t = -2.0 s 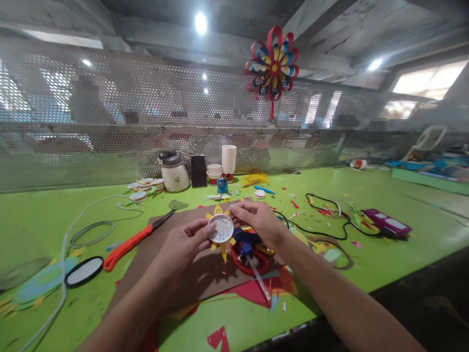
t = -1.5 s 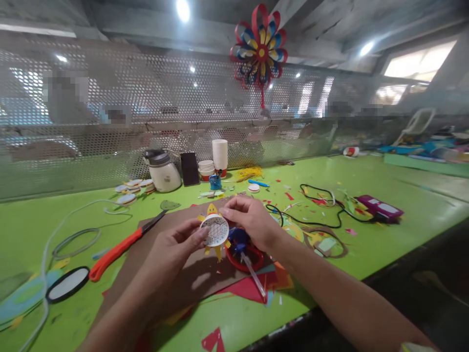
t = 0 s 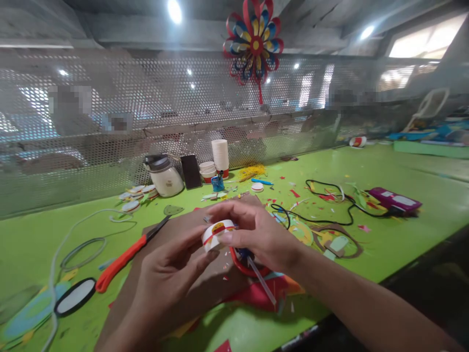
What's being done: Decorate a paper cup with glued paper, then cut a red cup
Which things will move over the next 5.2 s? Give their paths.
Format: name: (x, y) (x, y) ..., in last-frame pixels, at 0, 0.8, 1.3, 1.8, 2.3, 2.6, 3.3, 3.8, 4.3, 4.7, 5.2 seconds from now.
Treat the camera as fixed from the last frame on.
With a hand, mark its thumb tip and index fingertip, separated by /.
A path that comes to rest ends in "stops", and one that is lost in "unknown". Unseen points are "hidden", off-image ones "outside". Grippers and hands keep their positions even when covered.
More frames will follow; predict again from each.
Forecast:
white patterned paper cup base with red rim: (218, 239) (219, 237) (217, 233) (215, 234) (217, 234) (214, 232) (217, 238) (225, 248) (224, 252) (225, 252) (206, 237)
yellow paper turtle on a cut cup base: (218, 230) (218, 229) (215, 226) (213, 226) (215, 227) (212, 225) (215, 230) (223, 238) (223, 244) (225, 245) (206, 235)
left hand: (222, 246)/(217, 231) (220, 249)/(218, 230) (217, 242)/(213, 228) (215, 246)/(210, 230) (217, 243)/(214, 229) (217, 237)/(216, 224) (217, 246)/(217, 232) (222, 248)/(223, 234) (225, 247)/(227, 234) (225, 247)/(227, 236) (205, 231)/(206, 223)
right hand: (219, 242)/(209, 216) (221, 241)/(214, 214) (216, 233)/(210, 218) (215, 237)/(204, 218) (215, 234)/(207, 220) (215, 228)/(209, 216) (222, 222)/(219, 225) (224, 225)/(227, 230) (224, 224)/(226, 228) (224, 219)/(227, 224) (219, 215)/(222, 224)

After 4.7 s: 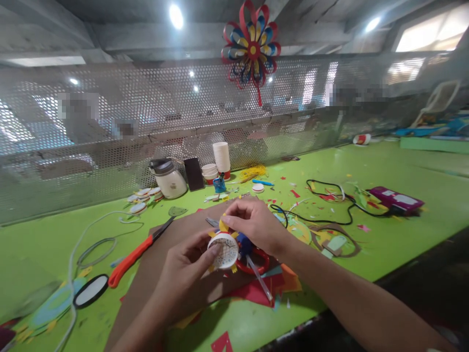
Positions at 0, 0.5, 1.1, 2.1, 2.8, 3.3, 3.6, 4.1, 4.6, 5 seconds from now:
white patterned paper cup base with red rim: (223, 250) (206, 237) (194, 231) (196, 233) (195, 231) (199, 233) (210, 239) (212, 241) stops
yellow paper turtle on a cut cup base: (223, 244) (206, 235) (194, 234) (196, 235) (195, 236) (199, 236) (207, 231) (211, 233) stops
left hand: (223, 246)/(226, 236) (205, 232)/(206, 224) (193, 226)/(193, 220) (193, 228)/(191, 217) (194, 226)/(196, 221) (197, 229)/(197, 216) (211, 237)/(205, 220) (215, 248)/(211, 232) (210, 250)/(208, 232) (206, 250)/(203, 231)
right hand: (222, 220)/(225, 225) (218, 217)/(221, 224) (199, 259)/(202, 253) (197, 258)/(201, 256) (203, 257)/(208, 259) (213, 226)/(215, 233) (214, 223)/(212, 223) (215, 227)/(216, 231) (218, 227)/(216, 230) (217, 234)/(214, 227)

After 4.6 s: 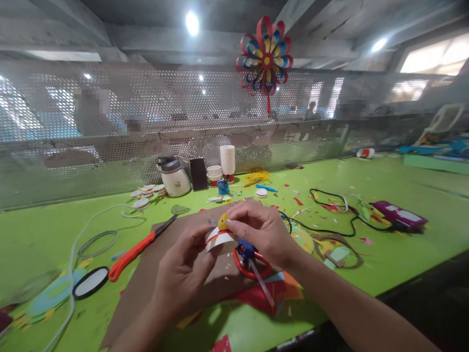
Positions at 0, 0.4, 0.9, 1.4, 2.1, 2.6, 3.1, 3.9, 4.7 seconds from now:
left hand: (217, 249)/(217, 230) (213, 248)/(212, 229) (217, 250)/(214, 232) (215, 252)/(213, 239) (215, 247)/(214, 232) (217, 246)/(213, 233) (216, 249)/(210, 234) (211, 249)/(207, 236) (215, 254)/(211, 239)
right hand: (229, 226)/(227, 228) (229, 232)/(225, 225) (221, 243)/(220, 230) (222, 248)/(223, 234) (220, 245)/(223, 233) (219, 244)/(221, 224) (223, 249)/(224, 226) (223, 245)/(223, 226) (229, 245)/(216, 225)

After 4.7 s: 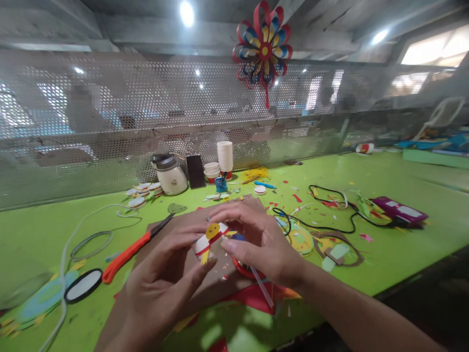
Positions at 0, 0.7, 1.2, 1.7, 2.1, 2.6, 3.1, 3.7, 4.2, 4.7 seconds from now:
white patterned paper cup base with red rim: (213, 245) (209, 238) (212, 233) (217, 231) (211, 228) (210, 232) (213, 234) (209, 235) (208, 233) (206, 238)
yellow paper turtle on a cut cup base: (211, 237) (206, 228) (212, 232) (214, 238) (208, 235) (207, 240) (208, 240) (204, 241) (202, 239) (199, 240)
left hand: (211, 257)/(205, 242) (204, 246)/(198, 241) (197, 228)/(205, 226) (207, 227)/(219, 220) (203, 225)/(212, 218) (205, 225)/(217, 223) (210, 230)/(218, 228) (204, 229)/(215, 224) (200, 228)/(209, 221) (194, 234)/(199, 219)
right hand: (224, 249)/(210, 227) (217, 246)/(214, 219) (216, 232)/(222, 223) (217, 227)/(218, 229) (224, 219)/(223, 226) (217, 239)/(220, 244) (217, 246)/(223, 252) (217, 246)/(221, 250) (215, 246)/(223, 254) (217, 254)/(218, 267)

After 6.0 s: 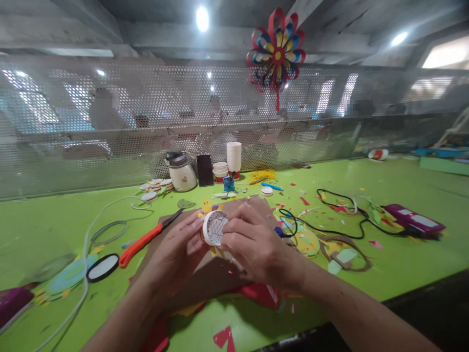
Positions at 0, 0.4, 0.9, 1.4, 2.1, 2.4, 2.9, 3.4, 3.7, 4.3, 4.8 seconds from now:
white patterned paper cup base with red rim: (215, 228) (217, 227) (235, 204) (222, 222) (222, 225) (222, 225) (221, 225) (223, 222) (224, 223) (221, 224) (217, 221)
left hand: (205, 220)/(214, 214) (206, 219)/(213, 214) (204, 218)/(210, 212) (209, 224)/(210, 212) (210, 225)/(209, 212) (209, 227)/(209, 213) (209, 231)/(212, 210) unknown
right hand: (226, 247)/(224, 256) (228, 244)/(226, 255) (242, 220)/(243, 226) (225, 237)/(230, 245) (223, 239)/(229, 248) (223, 240)/(227, 249) (223, 241)/(226, 251) (222, 236)/(227, 248) (222, 233)/(226, 245) (233, 221)/(226, 226) (231, 212)/(233, 221)

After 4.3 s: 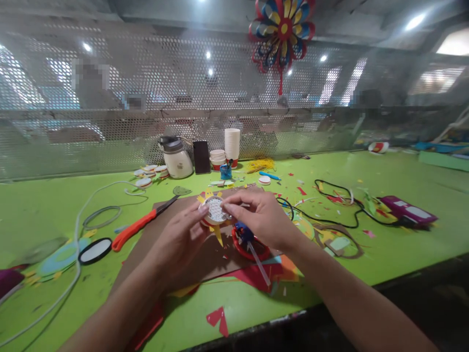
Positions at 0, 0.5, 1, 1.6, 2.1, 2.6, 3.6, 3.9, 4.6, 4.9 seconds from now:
white patterned paper cup base with red rim: (215, 210) (211, 207) (212, 208) (212, 208) (215, 211) (216, 213) (215, 208) (216, 206) (210, 208) (207, 202)
yellow paper turtle on a cut cup base: (213, 217) (211, 217) (213, 218) (213, 218) (213, 218) (213, 219) (211, 211) (210, 209) (210, 213) (207, 209)
left hand: (212, 207)/(221, 201) (203, 202)/(216, 195) (206, 204)/(219, 198) (205, 204)/(217, 197) (209, 206)/(219, 205) (211, 208)/(222, 206) (210, 213)/(217, 202) (208, 211)/(215, 194) (207, 207)/(217, 208) (201, 198)/(218, 194)
right hand: (227, 207)/(220, 213) (225, 198)/(227, 208) (221, 203)/(226, 218) (220, 204)/(222, 219) (216, 218)/(217, 217) (218, 218)/(221, 225) (219, 218)/(219, 224) (221, 219)/(216, 225) (221, 216)/(215, 222) (229, 197)/(229, 206)

